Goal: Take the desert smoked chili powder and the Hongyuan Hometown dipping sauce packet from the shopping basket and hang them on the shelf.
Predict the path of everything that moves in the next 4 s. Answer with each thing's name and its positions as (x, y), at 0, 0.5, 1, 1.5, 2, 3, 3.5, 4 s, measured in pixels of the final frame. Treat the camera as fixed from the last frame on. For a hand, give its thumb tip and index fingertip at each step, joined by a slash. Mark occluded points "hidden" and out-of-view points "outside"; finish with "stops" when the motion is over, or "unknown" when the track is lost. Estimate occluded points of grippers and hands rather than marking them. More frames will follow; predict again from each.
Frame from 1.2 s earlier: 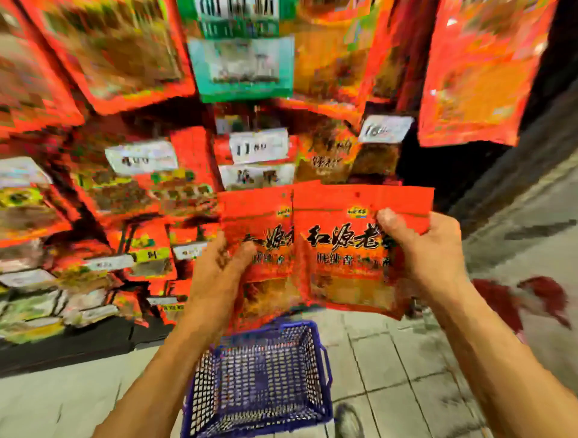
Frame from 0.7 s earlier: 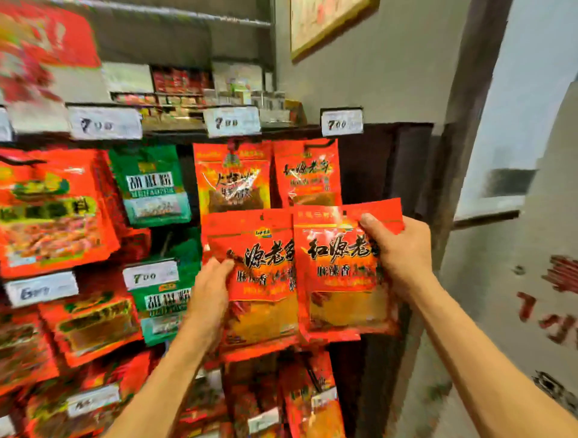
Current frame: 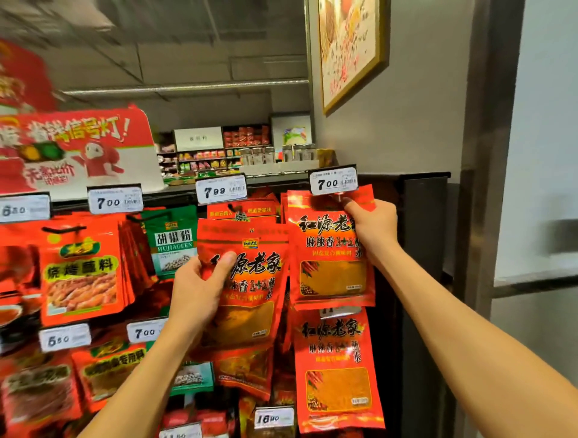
red Hongyuan dipping sauce packet: (331, 248) (329, 242) (357, 250) (361, 251) (352, 250) hidden hidden hidden
red Hongyuan dipping sauce packet: (242, 284) (251, 289) (309, 264) (311, 263) (301, 260) (328, 251) (324, 250) (320, 242)
left hand: (230, 255)/(231, 261) (241, 255)/(241, 258) (301, 228)/(299, 227) (306, 227)/(306, 229) (289, 226)/(286, 227) (311, 211)/(311, 219) (302, 212)/(306, 224) (296, 217)/(295, 227)
right hand: (342, 201)/(345, 214) (333, 194)/(334, 204) (340, 199)/(349, 214) (339, 193)/(343, 204) (329, 196)/(332, 206) (345, 200)/(351, 205) (334, 203)/(339, 206) (331, 198)/(332, 205)

